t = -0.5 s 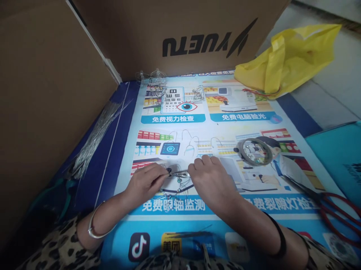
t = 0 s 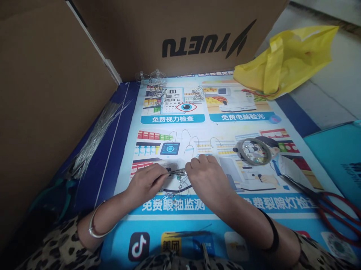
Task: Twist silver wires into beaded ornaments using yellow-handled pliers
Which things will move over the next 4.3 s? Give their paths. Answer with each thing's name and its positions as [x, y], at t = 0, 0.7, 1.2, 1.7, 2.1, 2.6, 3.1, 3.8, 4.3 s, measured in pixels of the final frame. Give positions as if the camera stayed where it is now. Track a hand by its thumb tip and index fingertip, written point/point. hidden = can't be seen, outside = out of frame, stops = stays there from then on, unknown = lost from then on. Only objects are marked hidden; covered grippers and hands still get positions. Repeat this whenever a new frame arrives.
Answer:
yellow-handled pliers: [182, 172] [181, 170] [180, 170] [180, 170] [179, 170] [180, 170] [180, 169] [179, 168] [177, 227]
right hand: [197, 171]/[194, 174] [197, 171]/[193, 173] [195, 169]/[192, 171] [194, 169]/[191, 171] [195, 169]/[191, 172] [195, 170]/[191, 171] [195, 169]/[192, 171] [193, 170]/[191, 173] [189, 217]/[182, 216]

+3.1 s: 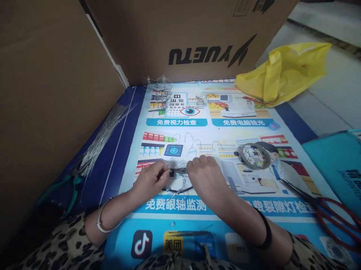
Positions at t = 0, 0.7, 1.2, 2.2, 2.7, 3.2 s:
yellow-handled pliers: [183, 170] [183, 169] [180, 226] [208, 195] [262, 152] [188, 170]
right hand: [197, 171]/[194, 172] [196, 172]/[193, 174] [192, 216]/[185, 215] [219, 199]/[213, 194] [267, 157]/[264, 157] [201, 170]/[198, 172]

